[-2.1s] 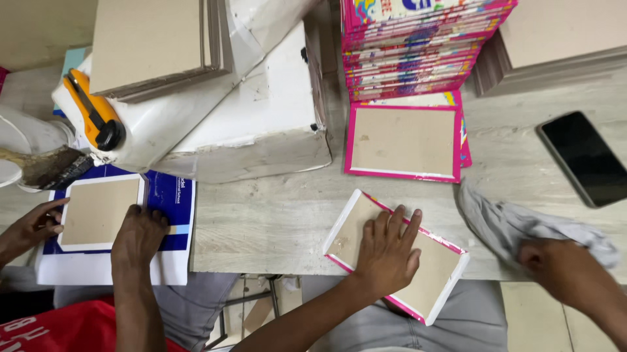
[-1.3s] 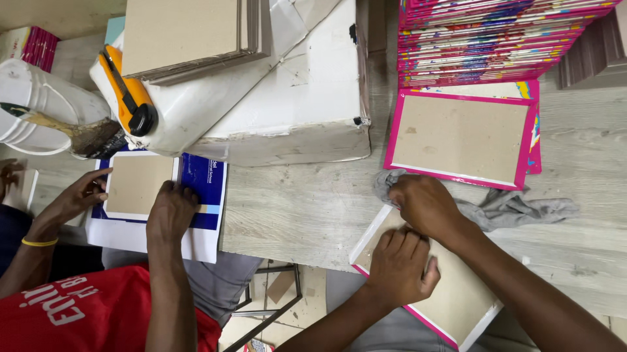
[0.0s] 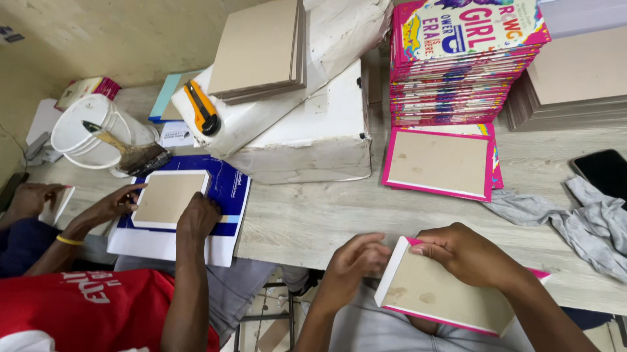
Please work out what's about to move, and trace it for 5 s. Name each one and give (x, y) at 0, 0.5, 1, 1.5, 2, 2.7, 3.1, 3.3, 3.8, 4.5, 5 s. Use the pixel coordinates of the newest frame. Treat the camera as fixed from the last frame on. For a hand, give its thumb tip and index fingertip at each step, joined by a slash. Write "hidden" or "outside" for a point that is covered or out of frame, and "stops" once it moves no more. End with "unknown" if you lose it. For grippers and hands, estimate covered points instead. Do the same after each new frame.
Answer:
pink-edged cardboard book cover: (453, 290) (491, 308) (495, 310) (482, 318) (459, 275) (453, 283) (420, 320) (405, 322) (419, 296) (435, 263) (431, 270)
left hand: (374, 251)/(384, 238) (424, 255)/(432, 256) (443, 258)/(446, 252) (439, 259)/(454, 253) (403, 260)/(424, 258) (447, 268)/(436, 271) (449, 274)/(442, 282) (437, 268)/(422, 279) (395, 238)/(381, 250) (393, 213)/(399, 238) (399, 211)/(399, 231)
right hand: (412, 248)/(434, 262) (437, 263)/(446, 273) (447, 267)/(450, 273) (458, 262)/(483, 288) (535, 237)/(520, 256) (450, 268)/(449, 270) (457, 275)/(460, 276) (456, 274)/(445, 268) (512, 244)/(486, 244) (504, 246)/(489, 262) (490, 232)/(495, 256)

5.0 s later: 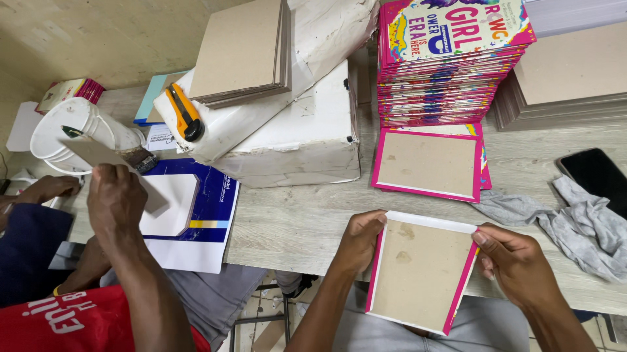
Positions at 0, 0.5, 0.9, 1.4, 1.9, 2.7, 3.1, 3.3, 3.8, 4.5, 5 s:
pink-edged cardboard book cover: (419, 273) (422, 270) (421, 279) (380, 253) (377, 254) (376, 252) (376, 252) (378, 254) (382, 258) (437, 288) (461, 311)
grey cloth rag: (563, 220) (563, 220) (563, 220) (566, 221) (529, 243) (547, 260) (533, 260) (557, 275) (567, 235) stops
left hand: (387, 215)/(386, 235) (407, 231)/(397, 206) (431, 236)/(425, 214) (406, 246)/(423, 230) (407, 249)/(414, 240) (406, 252)/(412, 244) (402, 246)/(410, 244) (390, 246)/(409, 235) (379, 290)/(407, 301) (412, 312)/(402, 339) (422, 269)/(422, 259)
right hand: (477, 234)/(483, 258) (463, 219)/(452, 213) (439, 241)/(443, 224) (495, 223)/(502, 201) (425, 234)/(423, 238) (447, 260)/(441, 262) (421, 234)/(419, 236) (457, 286)/(452, 288) (454, 245)/(456, 255) (473, 249)/(497, 214) (436, 269)/(447, 292)

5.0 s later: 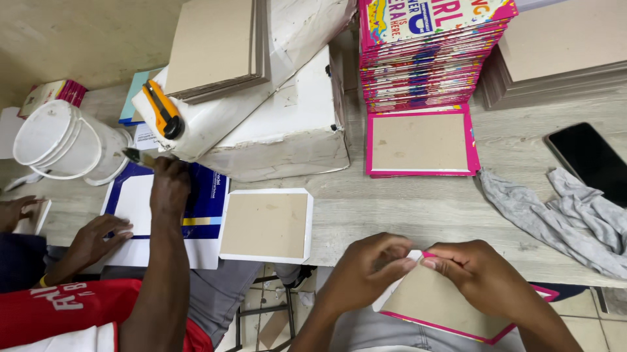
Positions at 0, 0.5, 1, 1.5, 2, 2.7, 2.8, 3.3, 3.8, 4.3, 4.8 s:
pink-edged cardboard book cover: (451, 301) (466, 315) (461, 298) (446, 300) (416, 294) (404, 316) (406, 316) (403, 296) (405, 309) (410, 241) (414, 249)
left hand: (410, 262)/(411, 251) (427, 253)/(429, 255) (435, 257)/(433, 266) (345, 237)/(383, 282) (404, 263)/(403, 282) (404, 261)/(418, 261) (405, 257)/(411, 275) (363, 238)/(349, 267) (378, 262)/(355, 272) (385, 197)/(392, 188) (419, 211)/(416, 201)
right hand: (426, 259)/(438, 281) (436, 260)/(448, 286) (441, 266)/(441, 280) (478, 246)/(490, 277) (437, 274)/(425, 244) (430, 275)/(408, 265) (431, 275)/(406, 263) (457, 258)/(453, 290) (454, 284)/(438, 288) (455, 198)/(446, 195) (419, 212)/(429, 194)

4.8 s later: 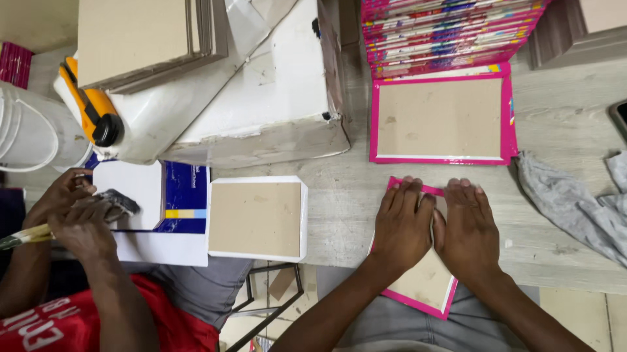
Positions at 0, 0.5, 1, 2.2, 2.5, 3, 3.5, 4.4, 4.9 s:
pink-edged cardboard book cover: (426, 254) (404, 273) (400, 265) (410, 278) (401, 273) (426, 274) (413, 247) (445, 127) (457, 104)
grey cloth rag: (578, 210) (619, 208) (583, 234) outside stops
small stack of pink book covers: (441, 118) (441, 118) (441, 118) (441, 118) (441, 118) (441, 118) (441, 118) (445, 134) (458, 90)
left hand: (434, 208)/(430, 196) (411, 255)/(438, 236) (410, 248)/(427, 236) (417, 234)/(396, 208) (408, 225)/(393, 225) (395, 242)/(377, 245) (318, 219)/(361, 182) (399, 107)/(397, 115) (404, 107)/(377, 65)
right hand: (434, 208)/(447, 186) (544, 201)/(546, 181) (487, 265)/(475, 263) (445, 234)/(458, 258) (433, 240)/(429, 218) (470, 256)/(486, 276) (479, 271)/(452, 241) (493, 108)/(498, 118) (495, 115)/(539, 58)

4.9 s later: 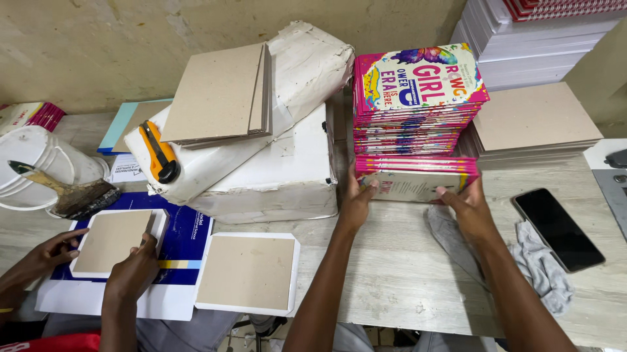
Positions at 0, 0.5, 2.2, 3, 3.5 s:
pink-edged cardboard book cover: (415, 185) (412, 190) (403, 203) stops
small stack of pink book covers: (415, 177) (412, 183) (403, 207) stops
cardboard sheet with white paper border: (247, 273) (247, 273) (255, 290) (409, 318) (394, 309)
left hand: (382, 184)/(364, 157) (377, 188)/(359, 169) (243, 318)/(230, 315) (322, 307)/(350, 287) (368, 258)/(371, 255)
right hand: (439, 195)/(460, 164) (438, 190)/(453, 176) (423, 275)/(418, 273) (434, 297)/(429, 296) (433, 303)/(426, 277)

